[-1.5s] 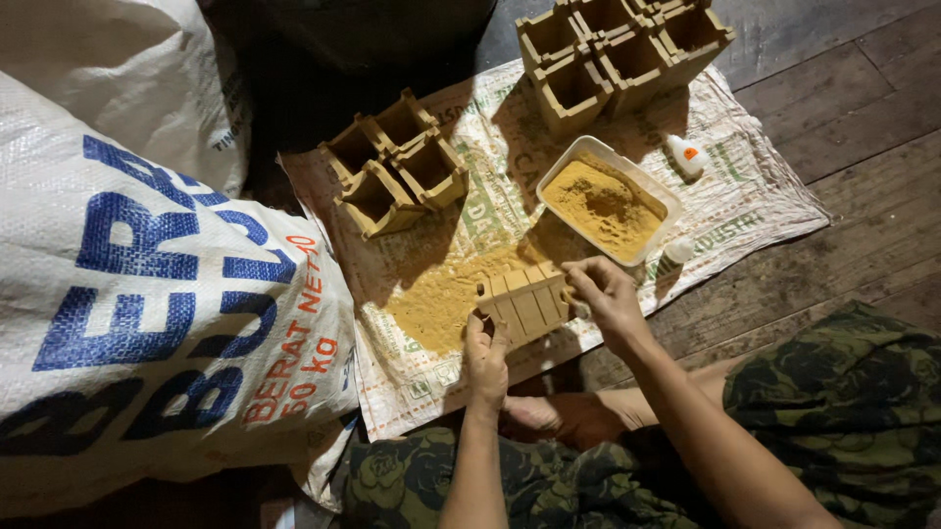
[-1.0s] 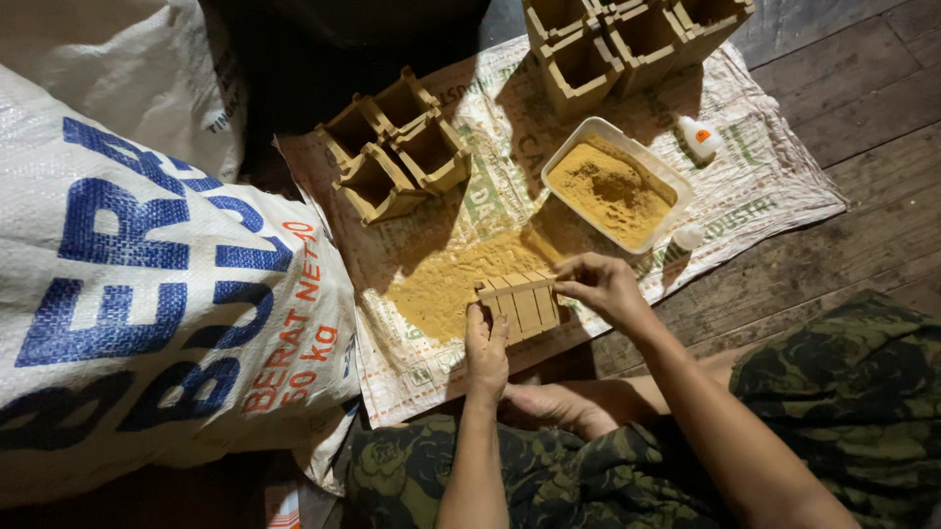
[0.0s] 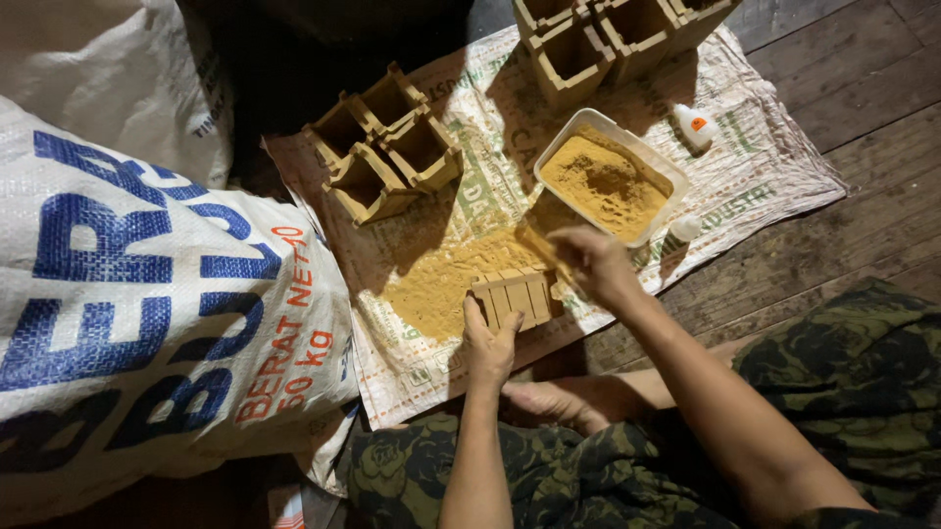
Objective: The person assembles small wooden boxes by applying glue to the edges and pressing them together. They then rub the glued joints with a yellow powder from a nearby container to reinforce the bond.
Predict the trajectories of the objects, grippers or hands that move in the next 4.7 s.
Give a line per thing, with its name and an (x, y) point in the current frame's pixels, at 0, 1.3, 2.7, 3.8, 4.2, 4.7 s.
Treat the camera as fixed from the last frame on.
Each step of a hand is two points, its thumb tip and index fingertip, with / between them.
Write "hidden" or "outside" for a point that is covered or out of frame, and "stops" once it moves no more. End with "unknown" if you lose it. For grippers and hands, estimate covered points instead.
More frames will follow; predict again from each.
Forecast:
left hand: (518, 315)/(480, 296) (516, 313)/(482, 297) (530, 317)/(492, 297) (531, 317)/(493, 296) (532, 313)/(497, 296) (547, 319)/(495, 287)
right hand: (560, 255)/(554, 241) (533, 290)/(541, 268) (618, 202)/(623, 209) (518, 284)/(529, 269) (518, 255)/(525, 242) (612, 209)/(614, 213)

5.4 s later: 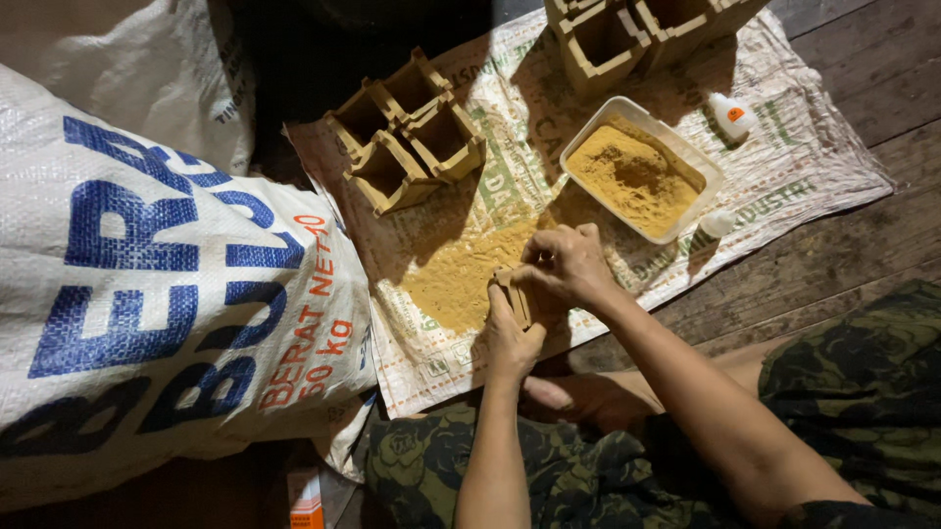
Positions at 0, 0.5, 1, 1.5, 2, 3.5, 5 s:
left hand: (536, 327)/(509, 287) (556, 321)/(511, 290) (568, 316)/(497, 283) (547, 325)/(518, 291) (545, 326)/(524, 296) (563, 322)/(498, 285) (567, 318)/(496, 286)
right hand: (522, 273)/(531, 262) (569, 218)/(573, 215) (618, 219)/(623, 208) (518, 274)/(529, 264) (507, 269)/(520, 261) (590, 243)/(593, 239) (646, 203)/(656, 203)

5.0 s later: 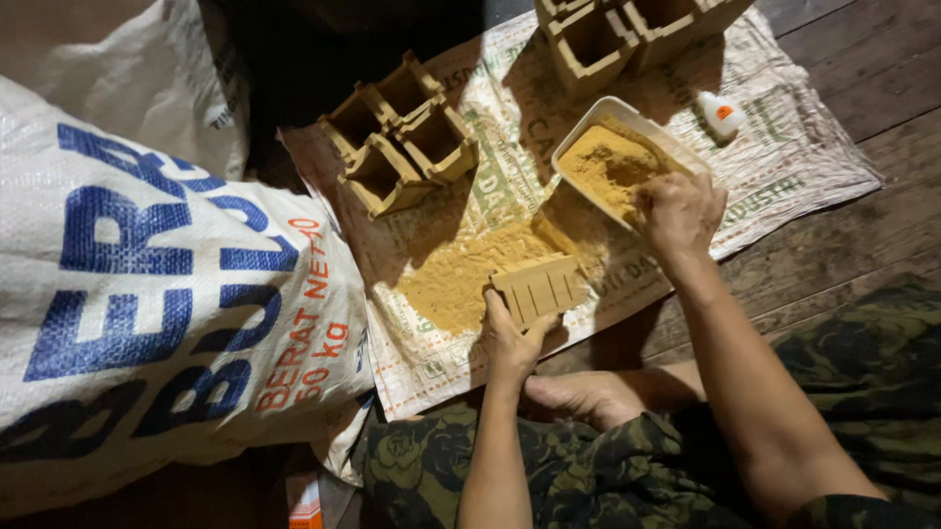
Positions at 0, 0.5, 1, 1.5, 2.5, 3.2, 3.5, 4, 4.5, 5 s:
plain white glue bottle: (706, 223) (706, 223) (706, 223) (706, 223) (706, 223) (706, 223) (706, 223) (706, 223) (724, 216) (749, 127)
left hand: (561, 316)/(490, 285) (562, 314)/(492, 285) (562, 315)/(487, 286) (568, 313)/(492, 284) (549, 319)/(500, 294) (551, 319)/(511, 295) (547, 322)/(501, 283) (568, 315)/(516, 292) (551, 310)/(514, 299) (518, 307)/(481, 297)
right hand: (638, 200)/(648, 201) (591, 267)/(589, 260) (557, 276)/(563, 250) (557, 252)/(559, 241) (554, 271)/(559, 268) (535, 266)/(540, 257) (517, 267)/(524, 258) (688, 246)/(708, 237) (708, 219)/(716, 221) (752, 151)/(741, 120)

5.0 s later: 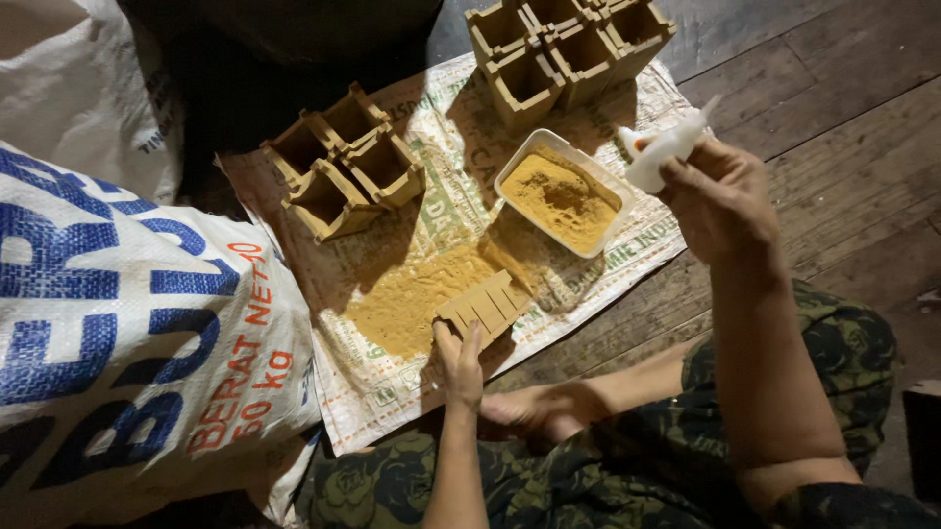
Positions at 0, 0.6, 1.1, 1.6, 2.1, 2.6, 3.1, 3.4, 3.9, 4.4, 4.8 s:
plain white glue bottle: (665, 151) (613, 197) (492, 325) (475, 327) stops
left hand: (473, 325)/(436, 319) (449, 328)/(444, 322) (432, 340)/(442, 314) (434, 330)/(447, 297) (429, 337)/(445, 307) (436, 336)/(450, 312) (437, 343)/(451, 321) (435, 341)/(450, 317) (436, 343)/(453, 318) (431, 340)/(452, 315) (435, 335)/(458, 310)
right hand: (669, 171)/(658, 146) (607, 222)/(600, 200) (500, 333)/(497, 318) (490, 333)/(482, 321) (481, 336)/(481, 323) (480, 335)/(476, 326) (480, 335)/(476, 328) (482, 333)/(476, 328) (477, 333)/(475, 329) (483, 331)/(478, 328) (485, 328)/(480, 326)

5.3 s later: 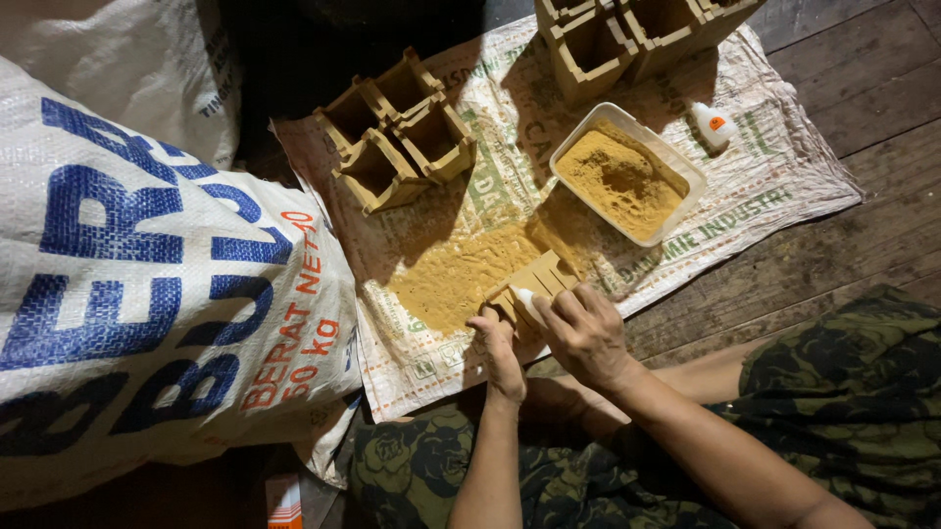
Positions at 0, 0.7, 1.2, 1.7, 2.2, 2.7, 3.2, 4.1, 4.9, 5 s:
small grooved wooden box: (529, 291) (528, 295) (525, 297) (526, 296) (536, 295) (487, 269) (473, 265) (522, 281) (511, 291) (505, 290)
plain white glue bottle: (531, 304) (548, 292) (560, 284) (576, 276) (710, 217) (683, 223) (671, 224) (687, 218) stops
left hand: (478, 318)/(497, 280) (476, 321)/(487, 287) (476, 329)/(484, 303) (475, 327)/(482, 301) (558, 327)/(517, 299) (516, 310)/(483, 286) (510, 297)/(473, 273) (517, 310)/(492, 281) (494, 306)/(489, 305) (491, 304)/(484, 304)
right hand: (543, 307)/(540, 306) (562, 300)/(557, 295) (572, 291)/(571, 284) (587, 282)/(584, 278) (702, 228)/(724, 215) (667, 223)/(691, 214) (675, 234)/(681, 210) (566, 297)/(564, 277) (582, 232)/(586, 224) (605, 201)/(609, 194)

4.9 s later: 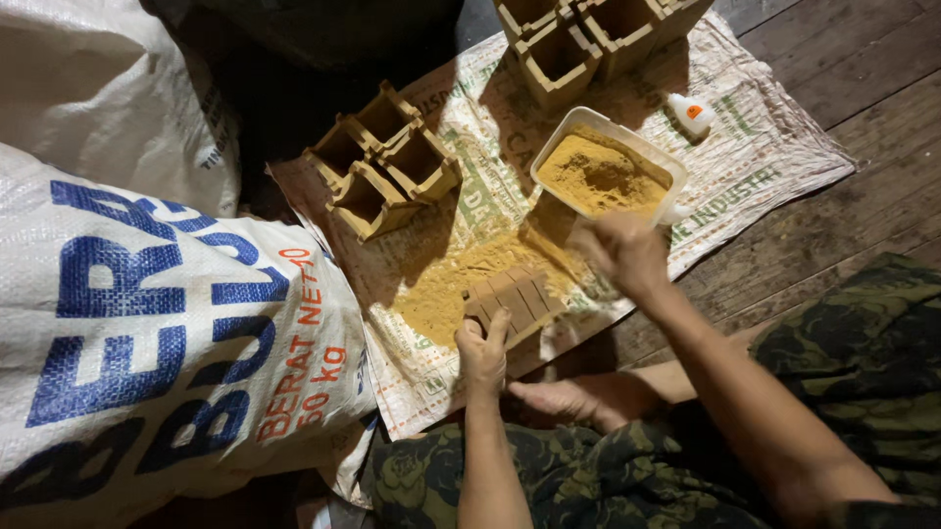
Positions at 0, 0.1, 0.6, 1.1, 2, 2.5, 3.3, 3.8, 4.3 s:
left hand: (495, 321)/(491, 321) (492, 319)/(486, 321) (516, 318)/(497, 327) (527, 318)/(504, 334) (530, 320)/(506, 342) (543, 316)/(515, 338) (548, 325)/(514, 335) stops
right hand: (570, 240)/(574, 231) (591, 206)/(595, 199) (565, 252)/(568, 246) (546, 283)/(549, 267) (545, 290)/(553, 275) (539, 313)/(556, 279) (617, 210)/(615, 216) (545, 300)/(551, 291) (533, 296)/(546, 284)

